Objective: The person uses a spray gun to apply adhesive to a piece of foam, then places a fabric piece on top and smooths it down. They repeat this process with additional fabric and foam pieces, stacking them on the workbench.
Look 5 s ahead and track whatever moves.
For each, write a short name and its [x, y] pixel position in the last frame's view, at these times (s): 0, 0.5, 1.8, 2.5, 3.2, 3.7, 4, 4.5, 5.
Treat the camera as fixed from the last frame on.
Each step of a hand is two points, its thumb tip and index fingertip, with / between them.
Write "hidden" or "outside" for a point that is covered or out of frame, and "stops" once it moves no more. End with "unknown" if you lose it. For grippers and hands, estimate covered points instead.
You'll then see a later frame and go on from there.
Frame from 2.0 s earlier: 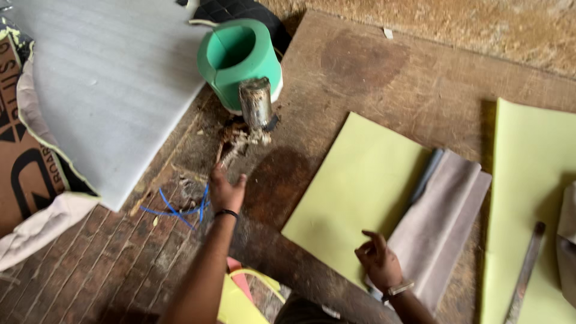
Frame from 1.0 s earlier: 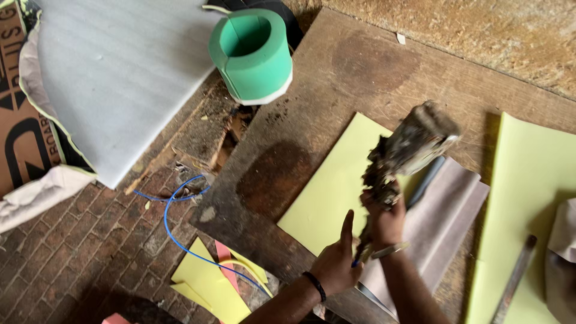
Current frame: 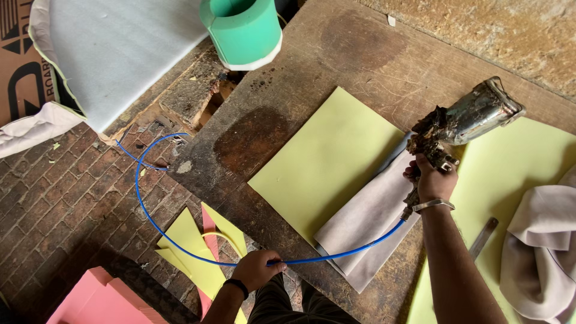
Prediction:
metal spray gun: [450, 133] [398, 120] [410, 149] [429, 143] [395, 132] [298, 78] [275, 71] [255, 76] [255, 64]
blue air hose: [184, 250] [166, 258] [170, 255] [166, 259] [148, 234] [162, 192] [157, 178] [172, 155] [174, 135]
left hand: [285, 267]/[279, 268] [265, 274]/[260, 273] [283, 292]/[279, 283] [282, 284]/[279, 278] [256, 253]/[255, 248] [154, 180]/[156, 194] [143, 174]/[144, 185] [168, 164]/[161, 154] [265, 153]/[266, 149]
right hand: [421, 155]/[425, 157] [372, 151]/[375, 150] [391, 191]/[397, 173] [398, 181]/[410, 164] [372, 168]/[374, 166] [276, 108]/[297, 101] [252, 94]/[276, 85] [227, 109]/[260, 90] [354, 193]/[362, 184]

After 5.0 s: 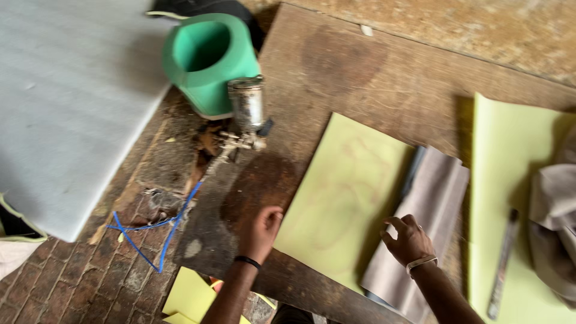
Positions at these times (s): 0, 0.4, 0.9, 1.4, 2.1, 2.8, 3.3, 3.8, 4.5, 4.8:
pinkish-grey fabric square: [425, 221] [429, 227] [428, 229] [400, 235] [376, 218] [381, 209] [384, 194] [376, 196] stops
left hand: [280, 214]/[278, 208] [376, 254]/[369, 253] [393, 279]/[406, 278] [294, 246]/[286, 237] [282, 229]/[280, 220] [335, 212]/[327, 183] [363, 160]/[365, 138] [355, 125]/[353, 103] [338, 204]/[329, 177] [331, 212]/[317, 185]
right hand: [381, 229]/[384, 217] [406, 249]/[407, 236] [432, 188]/[434, 186] [422, 138]/[417, 139] [385, 142]/[386, 142] [375, 156]/[372, 161] [345, 147]/[344, 143] [379, 146]/[403, 130] [342, 248]/[347, 218] [397, 278]/[419, 259]

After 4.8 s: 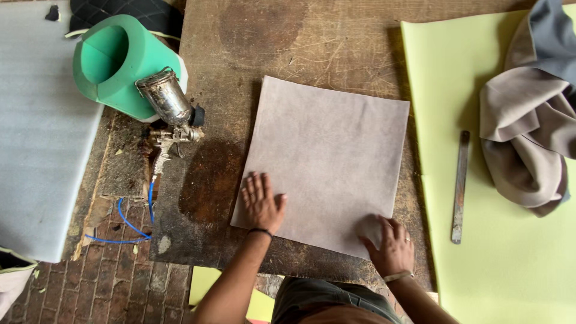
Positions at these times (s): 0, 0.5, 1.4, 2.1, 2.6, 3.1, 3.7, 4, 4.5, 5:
metal spray gun: [172, 117] [172, 117] [172, 117] [255, 134] [427, 170] [460, 145] [498, 199] [437, 272] [395, 245] [433, 245]
blue air hose: [140, 232] [140, 232] [140, 232] [105, 284] [170, 302] [183, 320] [186, 320] [190, 309] [182, 317] [188, 319]
pinkish-grey fabric square: [324, 164] [318, 165] [296, 164] stops
left hand: [285, 194]/[264, 171] [350, 260]/[342, 227] [180, 170]/[154, 157] [256, 198]/[248, 188] [295, 289]/[292, 282] [305, 295]/[304, 287] [323, 304]/[323, 296] outside outside outside
right hand: [363, 241]/[381, 217] [364, 243]/[372, 219] [278, 222]/[280, 206] [232, 187]/[261, 153] [391, 191]/[397, 186] [415, 175]/[417, 175] [450, 223]/[452, 219] [409, 297]/[411, 292] [381, 284]/[393, 258] [412, 278]/[424, 252]

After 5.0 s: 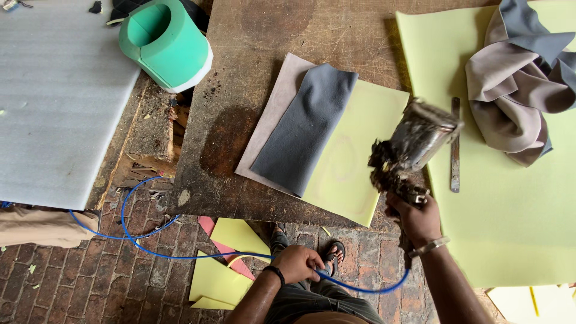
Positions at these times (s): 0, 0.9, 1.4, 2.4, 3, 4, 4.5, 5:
metal spray gun: [408, 157] [454, 140] [385, 156] [203, 88] [199, 91] [188, 69] stops
blue air hose: [189, 258] [190, 271] [173, 254] [100, 224] [151, 201] stops
pinkish-grey fabric square: [299, 128] [299, 128] [299, 128] [299, 128] [299, 128] [297, 108] [317, 137] [315, 135]
left hand: [316, 281]/[319, 270] [318, 271]/[320, 263] [281, 267]/[284, 259] [183, 150]/[187, 138] [182, 128]/[174, 125] [295, 148]/[298, 126] [358, 192]/[365, 174] [350, 190]/[356, 170]
right hand: [393, 196]/[404, 178] [418, 178]/[431, 164] [369, 192]/[370, 188] [191, 121]/[202, 96] [222, 146]/[224, 139] [298, 175]/[309, 149] [367, 213]/[372, 218] [361, 218]/[367, 218]

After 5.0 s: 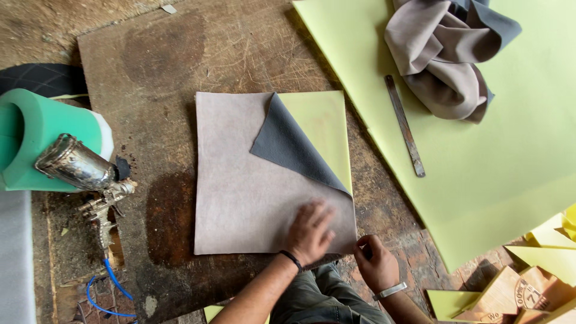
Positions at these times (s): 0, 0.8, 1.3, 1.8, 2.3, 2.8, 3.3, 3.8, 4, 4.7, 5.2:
small yellow foam square: [322, 126] [322, 126] hidden hidden hidden [269, 151] [376, 195] outside outside hidden hidden
pinkish-grey fabric square: [273, 176] [273, 164] [279, 160] [279, 160] [279, 160] [269, 150] [382, 199] outside outside outside hidden
left hand: [333, 227]/[330, 203] [307, 109]/[301, 101] [249, 103]/[232, 81] [251, 102]/[234, 81] [299, 231]/[302, 202] [206, 181]/[187, 168] [312, 183]/[303, 181] outside outside [387, 213]/[380, 203] [383, 148]/[362, 139]
right hand: [355, 248]/[360, 245] [277, 141]/[282, 120] [303, 100]/[332, 74] [316, 200]/[344, 178] [317, 217]/[344, 194] [329, 182]/[343, 184] [414, 286]/[425, 277] outside outside outside [485, 218]/[485, 212]

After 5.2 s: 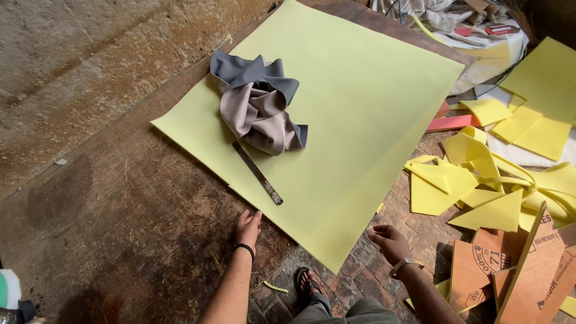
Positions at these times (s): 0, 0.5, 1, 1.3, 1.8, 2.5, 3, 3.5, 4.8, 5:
large yellow foam sheet: [320, 121] [327, 126] [288, 145] [265, 169] [267, 172] [267, 172] [254, 183] [262, 173] [241, 179] [241, 179]
steel ruler: [257, 173] [257, 173] [257, 173] [257, 173] [140, 240] [87, 314] stops
crumpled pink and grey fabric piece: [258, 112] [258, 112] [258, 112] [258, 112] [258, 112] [258, 112] [167, 183] [170, 178] [165, 246] [183, 251]
left hand: [259, 212]/[248, 211] [246, 196]/[239, 201] [166, 223]/[160, 224] [124, 256]/[113, 255] [157, 268]/[151, 267] [150, 261]/[135, 259] [183, 223]/[177, 232] [185, 227]/[177, 240] [159, 272]/[156, 261] [145, 281]/[148, 272]
right hand: [372, 236]/[376, 229] [394, 172]/[409, 174] [338, 204]/[345, 197] [309, 247]/[317, 241] [254, 262]/[257, 257] [284, 179]/[291, 169] [310, 128]/[328, 107] [314, 80]/[316, 77] [216, 223]/[222, 225] [194, 229]/[199, 232]

